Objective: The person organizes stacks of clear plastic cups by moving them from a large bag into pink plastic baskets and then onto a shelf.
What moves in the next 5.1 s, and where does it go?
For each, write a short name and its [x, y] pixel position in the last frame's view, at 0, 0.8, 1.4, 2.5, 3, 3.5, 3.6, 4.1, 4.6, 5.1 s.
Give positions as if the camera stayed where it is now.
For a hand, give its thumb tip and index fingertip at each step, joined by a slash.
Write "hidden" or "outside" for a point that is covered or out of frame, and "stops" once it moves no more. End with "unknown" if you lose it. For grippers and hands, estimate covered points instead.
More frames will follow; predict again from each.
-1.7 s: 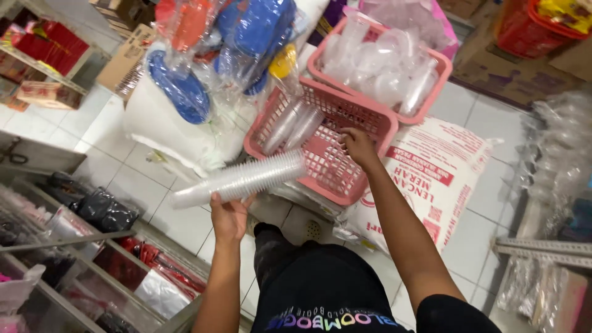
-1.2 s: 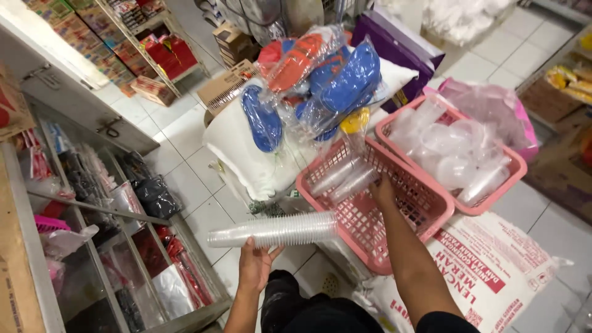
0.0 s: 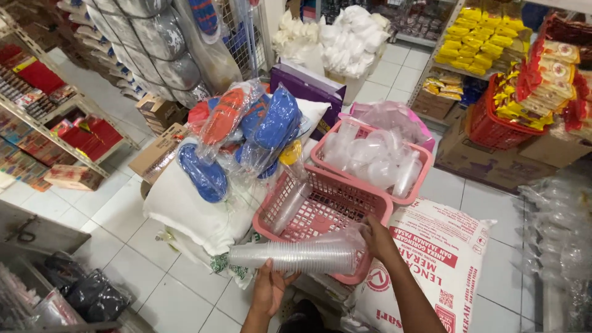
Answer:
long stack of clear plastic cups: [292, 256] [277, 225] [251, 204] [304, 228] [296, 253] [276, 285] [271, 290] [308, 296] outside outside
short stack of clear plastic cups: [339, 240] [333, 239] [330, 242] [338, 228] [330, 229] [333, 237] [334, 241] [310, 237] stops
left hand: [267, 258]/[278, 247] [254, 234]/[265, 221] [228, 205]/[241, 198] [282, 231]/[294, 222] [272, 264]/[280, 245] [247, 298]/[263, 276] [242, 303]/[258, 280] [268, 293]/[289, 280] [390, 330]/[403, 316] outside
right hand: [359, 228]/[361, 225] [343, 213]/[337, 206] [334, 240]/[338, 232] [332, 239]/[335, 229] [343, 236]/[343, 228] [347, 234]/[345, 225] [356, 232]/[353, 226] [393, 327]/[387, 328] outside outside

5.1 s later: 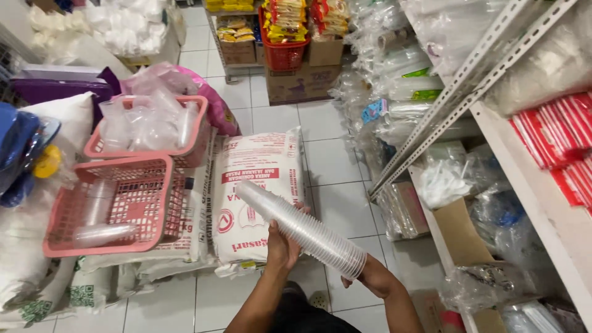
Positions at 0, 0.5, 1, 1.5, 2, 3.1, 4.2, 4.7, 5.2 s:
long stack of clear plastic cups: [301, 229] [307, 185] [263, 146] [231, 150] [255, 144] [270, 142] [239, 120] [232, 138] [257, 182]
bunch of crumpled clear plastic wrappers: hidden hidden hidden [178, 76] [178, 114] [192, 110] [246, 5] [269, 29] [280, 114]
left hand: [272, 221]/[289, 201] [310, 184]/[305, 176] [263, 146]/[257, 144] [237, 146]/[228, 150] [257, 135]/[251, 146] [266, 133]/[264, 147] [245, 109]/[234, 126] [238, 133]/[227, 141] [264, 176]/[248, 184]
right hand: [350, 256]/[340, 259] [360, 202]/[349, 209] [306, 123]/[299, 130] [211, 93]/[207, 92] [194, 121]/[191, 119] [176, 112]/[172, 109] outside/[231, 2] [262, 9]/[266, 18] [268, 111]/[273, 118]

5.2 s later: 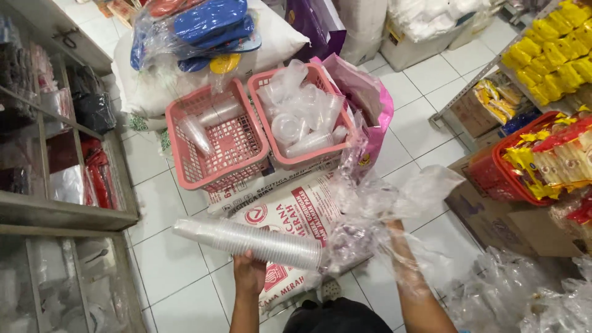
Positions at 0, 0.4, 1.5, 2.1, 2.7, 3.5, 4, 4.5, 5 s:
long stack of clear plastic cups: [249, 243] [231, 295] [81, 284] [111, 202] [133, 126] [169, 135] [169, 131] [148, 132] [128, 173]
bunch of crumpled clear plastic wrappers: [379, 213] [332, 221] [284, 208] [288, 202] [278, 181] [286, 190] stops
clear plastic sleeve with purple print: hidden hidden hidden hidden hidden [265, 221] [220, 258] [251, 259] [167, 150]
left hand: [250, 251]/[250, 230] [231, 305]/[229, 278] [69, 293]/[95, 268] [96, 205]/[125, 196] [120, 128]/[148, 127] [157, 139]/[180, 140] [157, 137]/[183, 136] [132, 131]/[171, 134] [115, 160]/[162, 171]
right hand: [371, 200]/[368, 209] [335, 215]/[333, 225] [279, 200]/[295, 206] [284, 190]/[307, 203] [282, 192]/[295, 196] [265, 219]/[265, 229] [241, 270]/[240, 274] [253, 287]/[259, 285] [141, 190]/[162, 183]

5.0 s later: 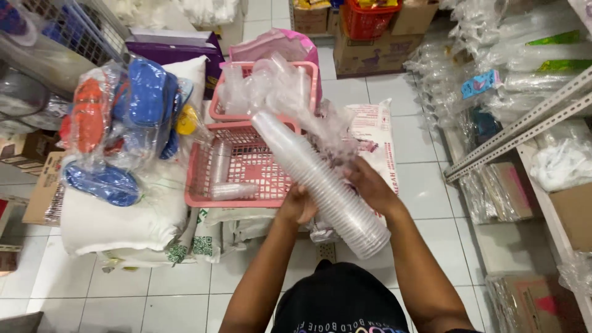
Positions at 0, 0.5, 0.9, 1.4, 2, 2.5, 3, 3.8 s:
long stack of clear plastic cups: [320, 185] [231, 220] [215, 215] [337, 203] [360, 180] [380, 170] [412, 179] [398, 190]
clear plastic sleeve with purple print: [319, 130] [270, 200] [280, 203] [343, 196] [372, 166] [358, 166] [364, 123] [416, 168]
left hand: [312, 177]/[324, 160] [229, 227]/[249, 195] [212, 229]/[231, 193] [333, 202]/[334, 187] [356, 180]/[356, 177] [341, 171]/[343, 167] [344, 130]/[342, 131] [418, 172]/[420, 169]
right hand: [347, 170]/[338, 161] [309, 236]/[312, 229] [334, 217]/[338, 202] [382, 224]/[349, 204] [422, 193]/[386, 190] [409, 170]/[367, 173] [448, 179]/[395, 179] [405, 177]/[392, 174]

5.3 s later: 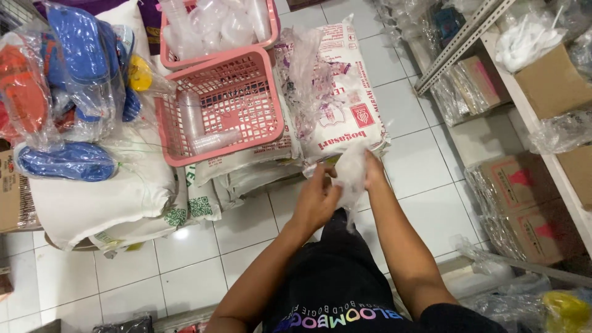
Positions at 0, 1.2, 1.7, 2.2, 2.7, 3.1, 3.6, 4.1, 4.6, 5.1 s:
long stack of clear plastic cups: [351, 174] [345, 106] [367, 47] [342, 36] [307, 61] [231, 98] [134, 160] [143, 155] [187, 130] [250, 119]
short stack of clear plastic cups: [215, 142] [215, 142] [215, 142] [215, 142] [215, 142] [215, 142] [214, 142] [235, 129] [267, 109] [310, 85]
clear plastic sleeve with purple print: [352, 176] [350, 83] outside outside [327, 19] [231, 70] [118, 129] [138, 126] [191, 94] [267, 101]
left hand: [338, 185]/[333, 173] [370, 31]/[356, 19] outside [343, 25]/outside [296, 59]/[303, 37] [233, 111]/[223, 76] [144, 167]/[111, 147] [155, 163]/[134, 144] [201, 139]/[172, 97] [245, 135]/[251, 100]
right hand: [366, 146]/[356, 148] [320, 121]/[327, 113] outside outside outside outside [201, 147]/[208, 135] [235, 119]/[229, 116] [281, 93]/[276, 85] [324, 77]/[322, 56]

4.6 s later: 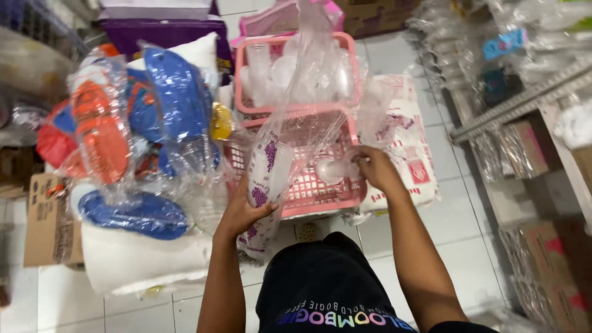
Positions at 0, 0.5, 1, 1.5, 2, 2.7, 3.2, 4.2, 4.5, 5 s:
long stack of clear plastic cups: [265, 196] [330, 189] [324, 200] [225, 193] [229, 225] [269, 197] [271, 194] [316, 201] [324, 208] [380, 223]
short stack of clear plastic cups: [336, 170] [409, 170] [272, 178] [272, 178] [278, 171] [317, 178] [317, 189] [282, 186] stops
clear plastic sleeve with purple print: [275, 157] [351, 173] [343, 177] [218, 167] [215, 191] [272, 164] [278, 165] [327, 180] [332, 183] [396, 190]
left hand: [278, 207]/[254, 159] [328, 210]/[329, 166] [327, 212]/[331, 174] [242, 198]/[204, 173] [246, 234]/[205, 211] [283, 215]/[255, 175] [285, 202]/[262, 163] [319, 223]/[308, 176] [332, 226]/[316, 179] [389, 243]/[365, 198]
right hand: [360, 161]/[353, 150] [437, 174]/[436, 150] [393, 167]/[388, 151] [291, 178]/[298, 176] [292, 177]/[282, 164] [331, 175]/[326, 164] [334, 183]/[328, 170] [365, 155]/[349, 143] [353, 147]/[348, 116] [432, 103]/[434, 95]

